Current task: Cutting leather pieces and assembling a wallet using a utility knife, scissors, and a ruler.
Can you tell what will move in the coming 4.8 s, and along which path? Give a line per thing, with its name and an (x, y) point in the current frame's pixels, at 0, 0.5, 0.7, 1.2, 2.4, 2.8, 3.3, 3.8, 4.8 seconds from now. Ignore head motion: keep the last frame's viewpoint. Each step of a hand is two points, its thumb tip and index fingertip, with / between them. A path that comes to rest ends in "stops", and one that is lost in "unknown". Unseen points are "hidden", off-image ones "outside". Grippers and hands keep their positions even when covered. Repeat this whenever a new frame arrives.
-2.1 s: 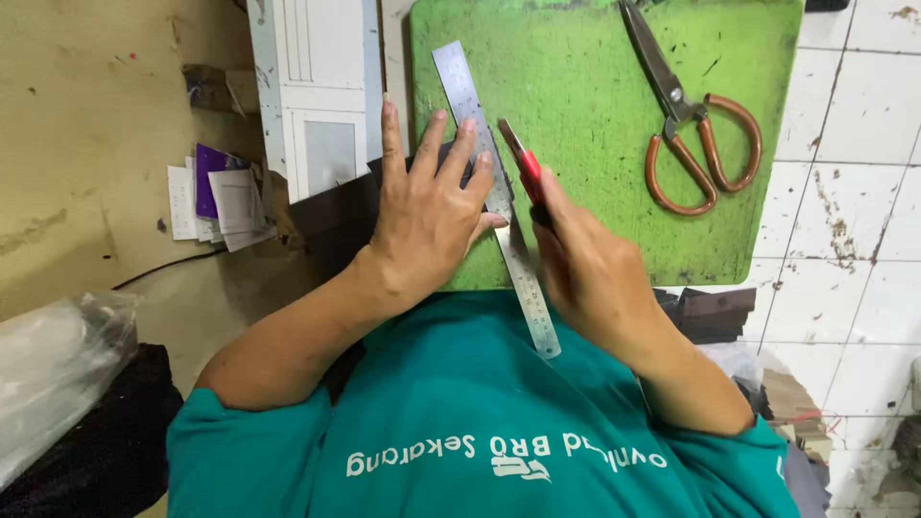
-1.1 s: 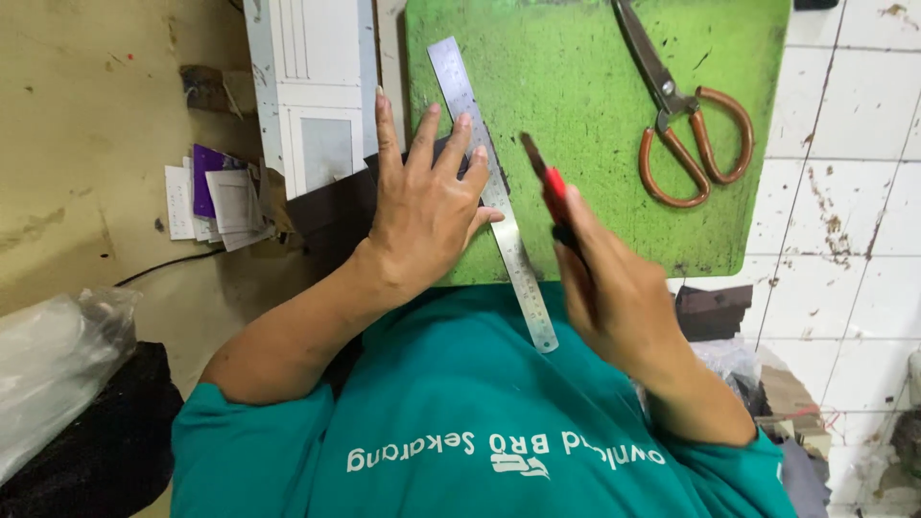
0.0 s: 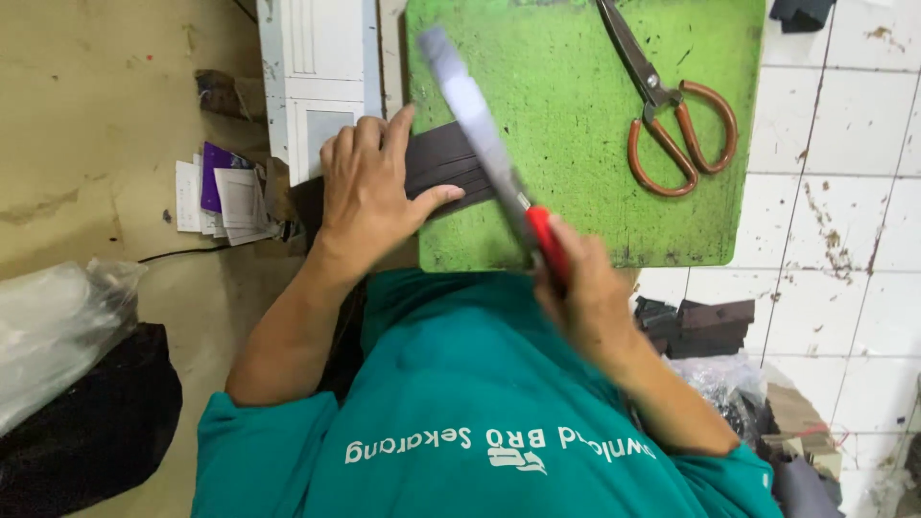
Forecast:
steel ruler: (492, 155) (568, 86) stops
red utility knife: (545, 242) (559, 190) stops
scissors with copper-colored handles: (658, 95) (657, 100) (658, 97) (583, 295) (565, 298) (566, 298) (564, 295) (557, 292) (551, 282)
dark brown leather wallet piece: (414, 173) (435, 186) (451, 190) (465, 210) (457, 221) (458, 221) (457, 219) (454, 223) (466, 248)
left hand: (456, 194)/(408, 111) (426, 171)/(417, 170) (433, 176)/(436, 159) (440, 194)/(458, 163) (439, 206)/(457, 172) (437, 206)/(455, 172) (437, 206)/(451, 172) (438, 208)/(452, 173) (451, 238)/(483, 180)
right hand: (533, 270)/(551, 221) (643, 150)/(671, 95) (656, 142)/(674, 92) (594, 333)/(541, 299) (565, 329)/(532, 294) (569, 331)/(531, 292) (571, 332)/(532, 291) (553, 331)/(534, 282) (534, 310)/(527, 278)

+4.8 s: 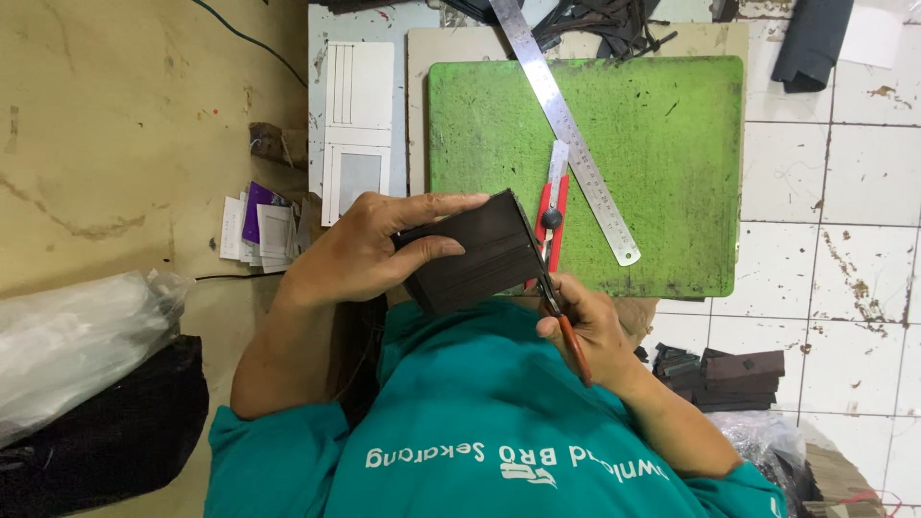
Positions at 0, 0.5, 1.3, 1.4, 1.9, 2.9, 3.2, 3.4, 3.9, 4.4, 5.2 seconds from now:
scissors with copper-colored handles: (551, 298) (554, 290) (571, 302) (570, 302) (570, 306) (573, 302) (573, 307) (571, 309) (589, 218) (571, 225) (563, 249)
dark brown leather wallet piece: (471, 256) (484, 270) (476, 232) (476, 233) (474, 232) (475, 231) (473, 232) (472, 233) (509, 226) (434, 200) (434, 214)
left hand: (458, 248)/(486, 198) (469, 265)/(498, 219) (453, 230)/(473, 170) (453, 232)/(474, 173) (455, 232)/(476, 177) (453, 230)/(474, 175) (455, 229)/(477, 172) (454, 229)/(476, 172) (515, 240)/(524, 197) (458, 233)/(438, 194) (465, 259)/(449, 220)
right hand: (535, 322)/(530, 295) (539, 308)/(527, 292) (571, 327)/(542, 299) (569, 328)/(542, 295) (562, 332)/(542, 300) (573, 326)/(544, 297) (570, 332)/(540, 295) (565, 332)/(539, 297) (540, 239)/(554, 208) (534, 243)/(541, 213) (561, 271)/(540, 213)

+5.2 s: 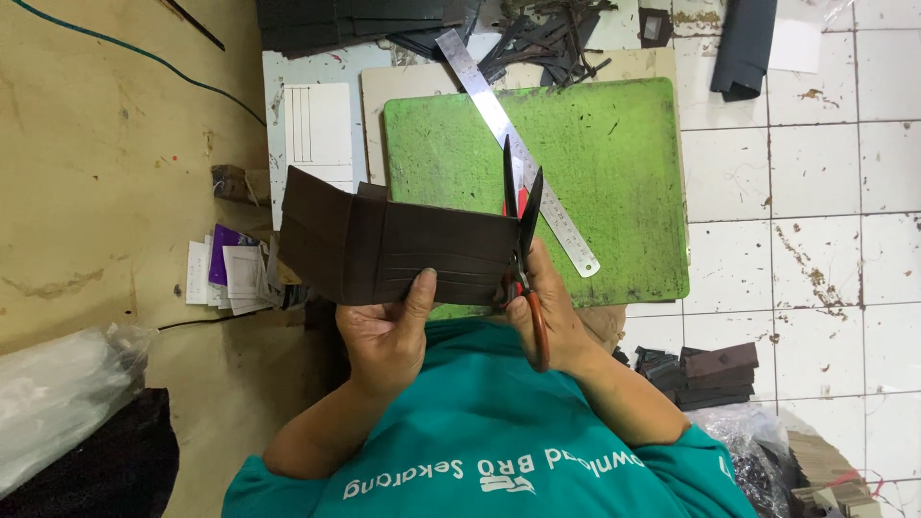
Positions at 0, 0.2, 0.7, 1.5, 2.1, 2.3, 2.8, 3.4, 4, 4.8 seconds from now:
scissors with copper-colored handles: (521, 268) (521, 269) (525, 272) (533, 276) (553, 276) (575, 249) (515, 269) (522, 256) (527, 255) (604, 176)
dark brown leather wallet piece: (396, 245) (396, 246) (395, 243) (386, 226) (373, 215) (386, 218) (395, 219) (451, 269) (454, 267) (409, 153)
left hand: (430, 285)/(410, 249) (428, 282)/(409, 246) (428, 285)/(410, 251) (418, 279)/(412, 251) (418, 277)/(404, 241) (427, 273)/(411, 236) (404, 230)/(361, 171) (451, 295)/(417, 208) (456, 298)/(425, 207) (412, 162)/(319, 130)
right hand: (521, 289)/(497, 235) (518, 291)/(496, 227) (525, 306)/(493, 264) (551, 331)/(502, 283) (577, 330)/(516, 280) (613, 292)/(536, 245) (492, 297)/(485, 262) (526, 296)/(490, 228) (524, 301)/(497, 235) (603, 204)/(618, 177)

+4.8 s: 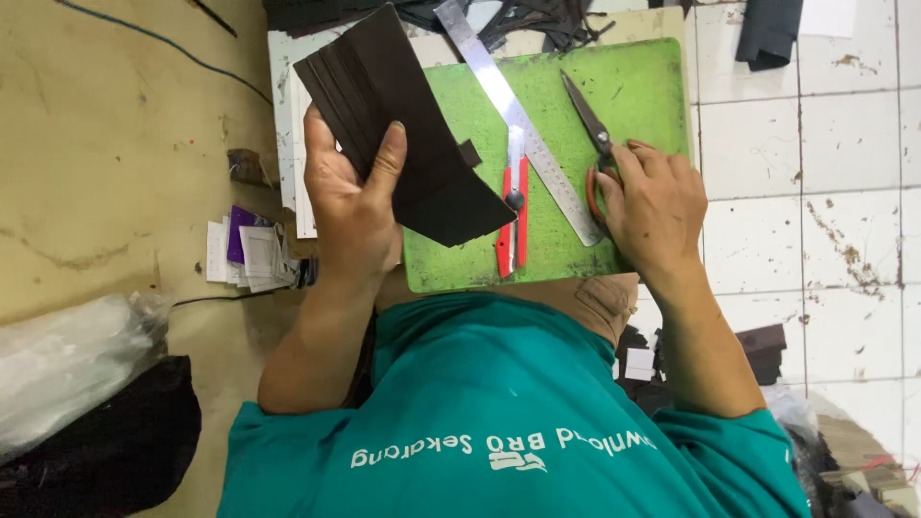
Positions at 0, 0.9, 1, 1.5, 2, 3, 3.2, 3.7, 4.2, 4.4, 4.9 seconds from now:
steel ruler: (518, 124) (518, 124) (518, 124) (518, 124) (518, 124) (518, 109) (534, 93) (558, 92) stops
red utility knife: (514, 201) (514, 201) (514, 201) (514, 201) (514, 201) (549, 138) (569, 116) (582, 112) stops
scissors with copper-colored handles: (606, 148) (612, 120) stops
dark brown leather wallet piece: (403, 129) (759, 265) (715, 263) hidden hidden hidden hidden hidden hidden hidden hidden
black leather wallet piece: hidden hidden hidden hidden hidden outside outside (486, 224) (489, 229) (495, 230) (498, 237)
white wallet template with window: (299, 144) (299, 144) (299, 144) (299, 144) (299, 144) (299, 144) (299, 144) (299, 144) (327, 149) (237, 134) (475, 200)
thin dark leather offcut: (466, 226) (466, 226) (466, 226) (468, 208) hidden hidden hidden hidden hidden hidden hidden
left hand: (396, 132)/(310, 106) (495, 202)/(481, 178) (488, 198)/(475, 186) (469, 214)/(457, 216) (515, 34)/(509, 5) outside outside (354, 140)/(318, 125) (332, 155)/(282, 141) (229, 127)/(206, 137) (358, 140)/(346, 127)
right hand: (601, 174)/(615, 146) (800, 294)/(813, 305) (772, 294)/(787, 297) (708, 236)/(727, 222) (575, 197)/(590, 153) (553, 167)/(562, 122) (573, 148)/(574, 100) (594, 160)/(598, 128) (548, 201)/(542, 176) (541, 199)/(536, 174) (492, 198)/(506, 174)

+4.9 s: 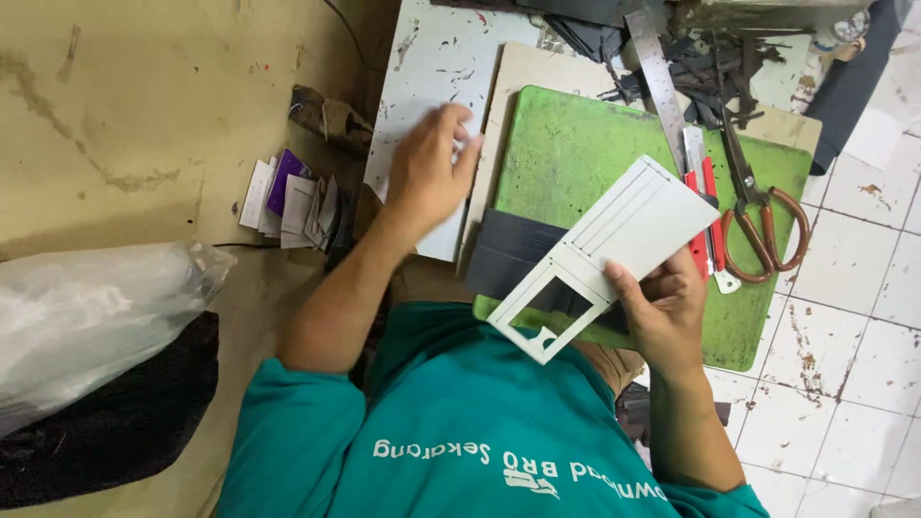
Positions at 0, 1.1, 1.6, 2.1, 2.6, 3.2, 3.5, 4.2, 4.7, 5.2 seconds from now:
black leather wallet piece: (525, 259) (525, 259) (525, 259) (525, 259) (553, 295) (574, 280) (588, 319) stops
white wallet template with window: (593, 259) (600, 248) (605, 247) (679, 327) (783, 348) (690, 342) (632, 288) (616, 268) (620, 264) (612, 270)
left hand: (483, 147)/(476, 128) (531, 223)/(535, 220) (586, 283)/(579, 198) (631, 309)/(638, 292) (602, 282)/(599, 251) (616, 239)/(615, 232) (564, 325)/(590, 252) (552, 289)/(567, 241) (555, 285)/(568, 241) (549, 291)/(565, 252)
right hand: (612, 264)/(634, 244) (691, 299)/(721, 243) (755, 303)/(749, 284) (713, 349)/(726, 339) (878, 397)/(875, 390) (784, 378)/(792, 359) (696, 334)/(708, 305) (669, 306)/(695, 285) (669, 303)/(695, 280) (665, 308)/(687, 285)

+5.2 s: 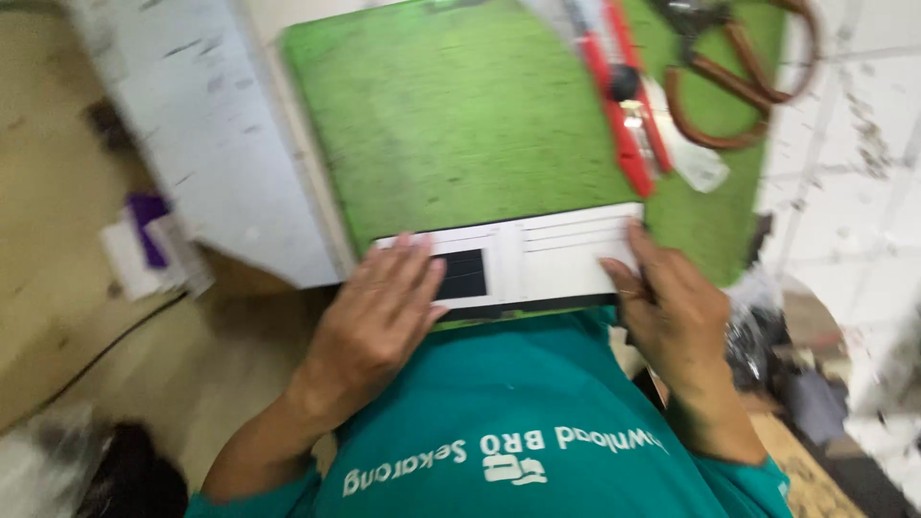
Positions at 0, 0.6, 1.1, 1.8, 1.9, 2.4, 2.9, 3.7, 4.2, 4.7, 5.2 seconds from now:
left hand: (444, 308)/(442, 262) (432, 309)/(429, 269) (438, 311)/(437, 272) (438, 314)/(437, 276) (438, 314)/(437, 276) (442, 315)/(446, 273) (446, 309)/(448, 265) (438, 307)/(438, 265) (428, 298)/(461, 270) (443, 299)/(514, 271) (442, 298)/(515, 269)
right hand: (608, 263)/(630, 227) (605, 264)/(628, 228) (590, 271)/(624, 231) (590, 273)/(625, 233) (590, 273)/(625, 233) (596, 275)/(629, 232) (596, 269)/(633, 224) (601, 270)/(631, 227) (588, 272)/(620, 236) stops

